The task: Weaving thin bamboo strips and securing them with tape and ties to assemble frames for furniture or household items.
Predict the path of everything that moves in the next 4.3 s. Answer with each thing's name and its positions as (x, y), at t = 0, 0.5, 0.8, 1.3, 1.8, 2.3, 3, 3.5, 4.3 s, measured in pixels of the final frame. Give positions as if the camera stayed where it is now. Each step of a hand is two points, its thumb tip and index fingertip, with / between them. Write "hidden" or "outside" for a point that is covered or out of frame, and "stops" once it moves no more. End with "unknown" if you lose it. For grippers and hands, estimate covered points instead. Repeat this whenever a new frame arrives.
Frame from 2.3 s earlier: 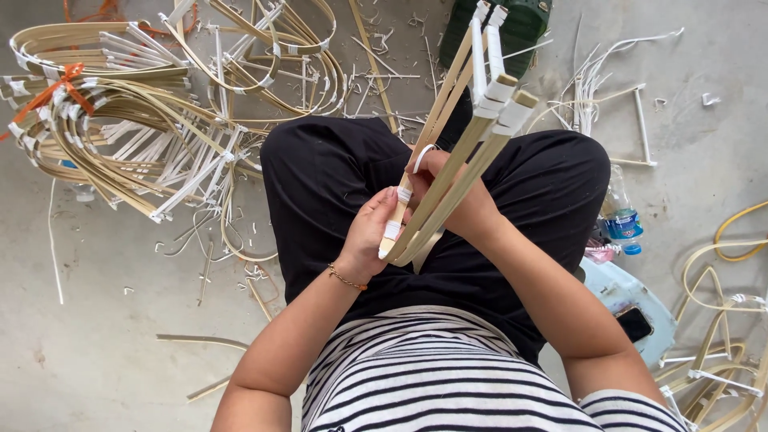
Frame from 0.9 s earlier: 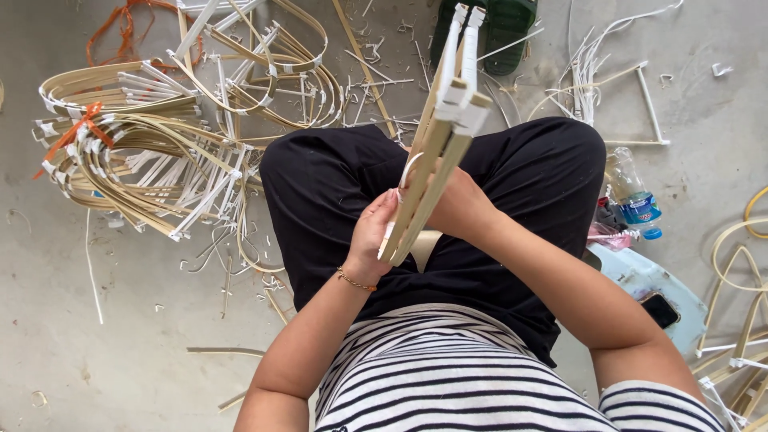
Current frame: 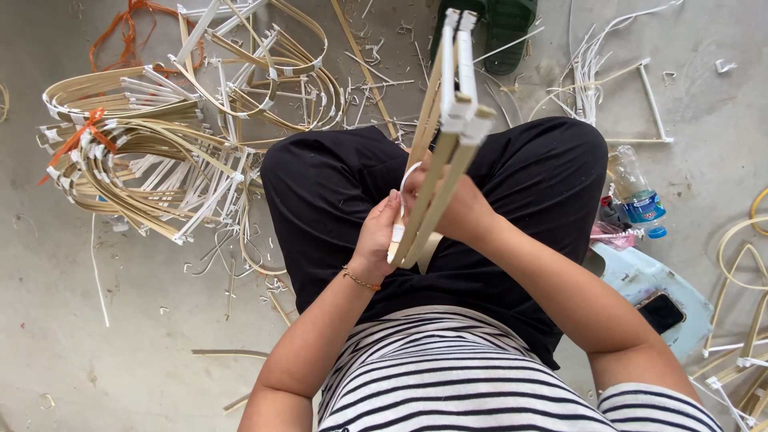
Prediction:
U-shaped bamboo frame with white bindings: (438, 156) (467, 157) (334, 120) (337, 129) (387, 113) (416, 114) (401, 125) (521, 171) (471, 219)
green-handled scissors: hidden hidden hidden hidden (568, 237) (568, 247) (533, 251) (595, 223) (529, 278)
short white binding strip: (408, 176) (416, 168) (383, 238) (417, 219) (468, 226) (524, 265) (583, 281) hidden hidden
left hand: (394, 187)/(411, 208) (388, 180)/(410, 191) (363, 168)/(386, 168) (391, 169)/(403, 166) (428, 142)/(450, 132) (498, 174)/(510, 157) (509, 188)/(511, 192) (438, 201)/(438, 173) (406, 162)/(388, 127)
right hand: (404, 195)/(411, 188) (401, 216)/(410, 196) (441, 228)/(439, 218) (449, 232)/(443, 252) (558, 248)/(566, 239) (554, 253)/(581, 237) (506, 259)/(536, 228) (558, 223)/(589, 194) (511, 267)/(521, 241)

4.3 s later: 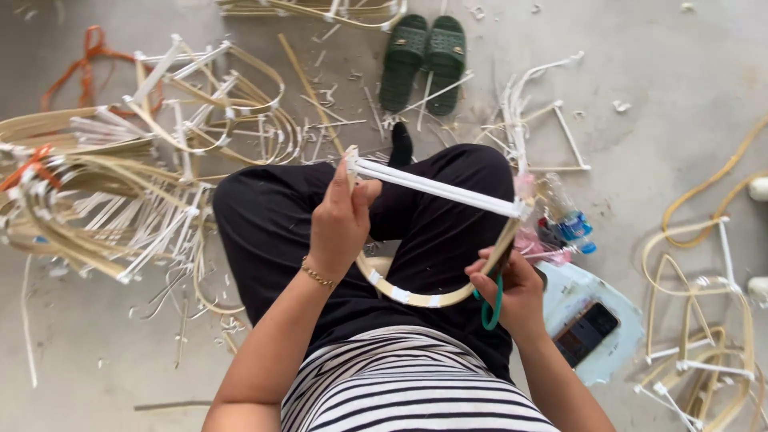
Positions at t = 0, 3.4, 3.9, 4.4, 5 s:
double U-shaped bamboo frame with white crossbars: hidden (730, 371) outside (587, 73) (464, 66)
green-handled scissors: (492, 288) (631, 292) (631, 292) (515, 259) hidden
right hand: (473, 277)/(481, 253) (674, 323)/(711, 331) (690, 317)/(697, 321) (514, 252)/(539, 251) (542, 300)/(580, 308)

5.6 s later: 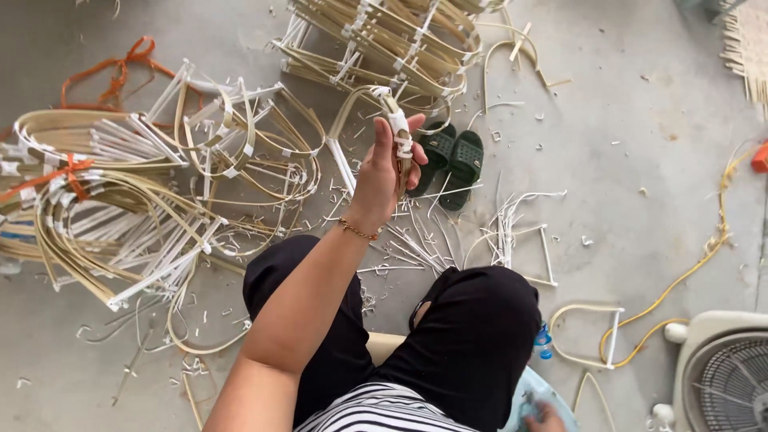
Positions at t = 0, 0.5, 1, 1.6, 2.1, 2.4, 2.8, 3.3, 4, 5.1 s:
double U-shaped bamboo frame with white crossbars: (366, 138) (418, 120) (417, 114) (429, 115) (400, 98) (393, 108) (390, 115) (430, 93) (394, 83) (440, 103)
green-handled scissors: hidden (463, 238) (461, 213) (474, 213) (469, 226) (465, 221) (468, 226) (470, 225) (465, 221) (523, 222)
left hand: (376, 121)/(423, 121) (410, 129)/(430, 126) (420, 135)/(440, 131) (413, 136)/(440, 128) (416, 131)/(436, 126) (429, 134)/(451, 133) (431, 147)/(450, 141) (426, 138)/(442, 135) (406, 135)/(431, 132) (423, 132)/(440, 146)
right hand: (521, 415)/(539, 398) (480, 213)/(441, 237) (485, 192)/(435, 221) (481, 195)/(468, 224) (485, 193)/(453, 241) (478, 190)/(441, 230) (468, 200)/(457, 236) (485, 192)/(444, 229) (478, 189)/(442, 232) (526, 231)/(536, 217)

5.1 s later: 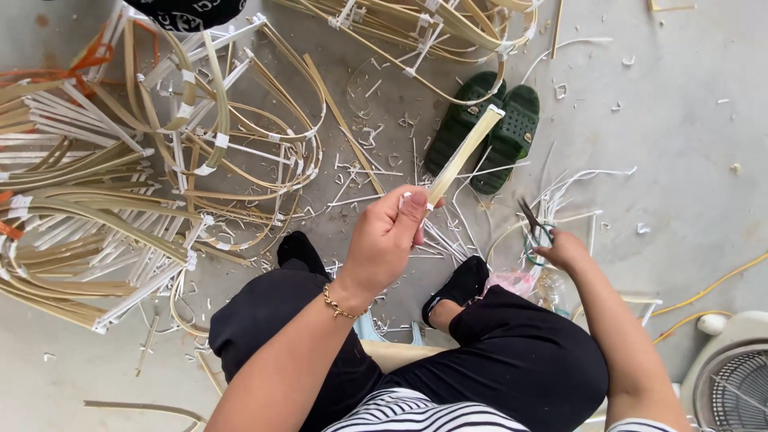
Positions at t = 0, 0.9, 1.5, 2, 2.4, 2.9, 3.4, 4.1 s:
double U-shaped bamboo frame with white crossbars: (450, 168) (565, 138) (525, 165) (512, 175) (483, 211) (495, 296) (446, 340) (476, 290)
left hand: (423, 194)/(445, 205) (352, 171)/(345, 141) (441, 192)/(429, 153) (423, 188)/(442, 186) (409, 167)/(428, 155) (488, 212)/(487, 216) (437, 208)/(438, 224) (394, 329)/(399, 273)
right hand: (537, 247)/(552, 231) (593, 186)/(588, 197) (537, 252)/(541, 231) (541, 250)/(535, 230) (525, 266)/(536, 235) (538, 337)/(563, 314) (498, 367)/(519, 347) (502, 366)/(534, 326)

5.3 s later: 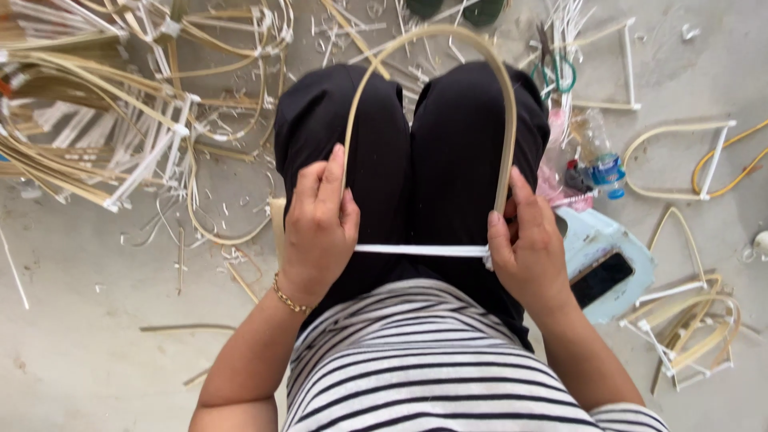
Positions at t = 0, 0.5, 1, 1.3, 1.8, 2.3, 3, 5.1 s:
double U-shaped bamboo frame with white crossbars: (426, 150) (427, 144) (429, 136) (434, 130) (437, 138) (444, 128) (438, 198) (461, 246)
left hand: (345, 190)/(339, 144) (347, 189)/(342, 138) (344, 177)/(340, 127) (347, 174)/(342, 130) (338, 165)/(331, 129) (354, 161)/(359, 136) (356, 189)/(363, 167) (442, 182)/(490, 134)
right hand: (495, 216)/(515, 170) (492, 206)/(510, 160) (494, 195)/(516, 146) (498, 207)/(529, 155) (502, 215)/(507, 184) (491, 179)/(498, 160) (495, 213)/(498, 195) (636, 166)/(633, 167)

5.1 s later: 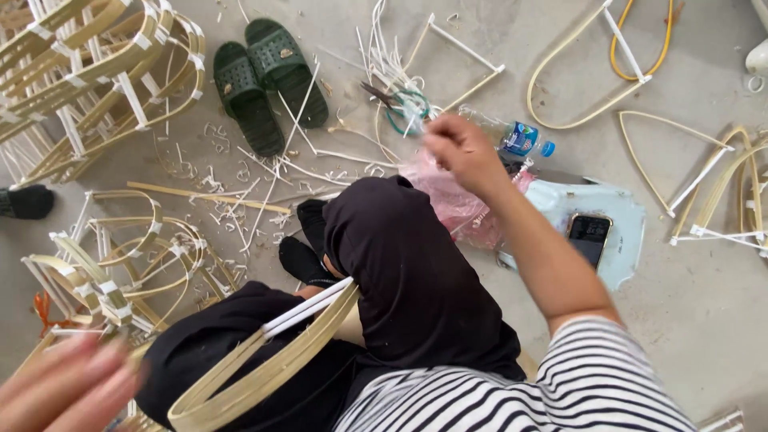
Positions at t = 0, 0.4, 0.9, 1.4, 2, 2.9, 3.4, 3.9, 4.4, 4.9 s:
double U-shaped bamboo frame with white crossbars: (266, 354) (266, 354) (266, 354) (266, 354) (266, 354) (266, 354) (266, 354) (247, 357) (255, 350) (249, 354)
green-handled scissors: (400, 106) (400, 112) (401, 121) (378, 134) (341, 251) hidden hidden hidden hidden hidden
long white binding strip: hidden (253, 192) (53, 263) (88, 247) (125, 288) (223, 292) (162, 331) (392, 325) outside outside
left hand: (141, 417)/(130, 369) (168, 268)/(189, 259) (46, 336)/(61, 318) (138, 261)/(149, 256) (154, 294)/(172, 279) (221, 339)/(216, 336) outside (222, 411)/(178, 370) (231, 407)/(208, 374) (225, 405)/(191, 389)
right hand: (428, 142)/(429, 144) (321, 125)/(326, 123) (402, 136)/(397, 104) (352, 166)/(354, 112) (300, 298)/(277, 256) (273, 255)/(255, 240) (512, 204)/(509, 221) (366, 337)/(360, 329) (254, 396)/(252, 414) (249, 393)/(238, 409)

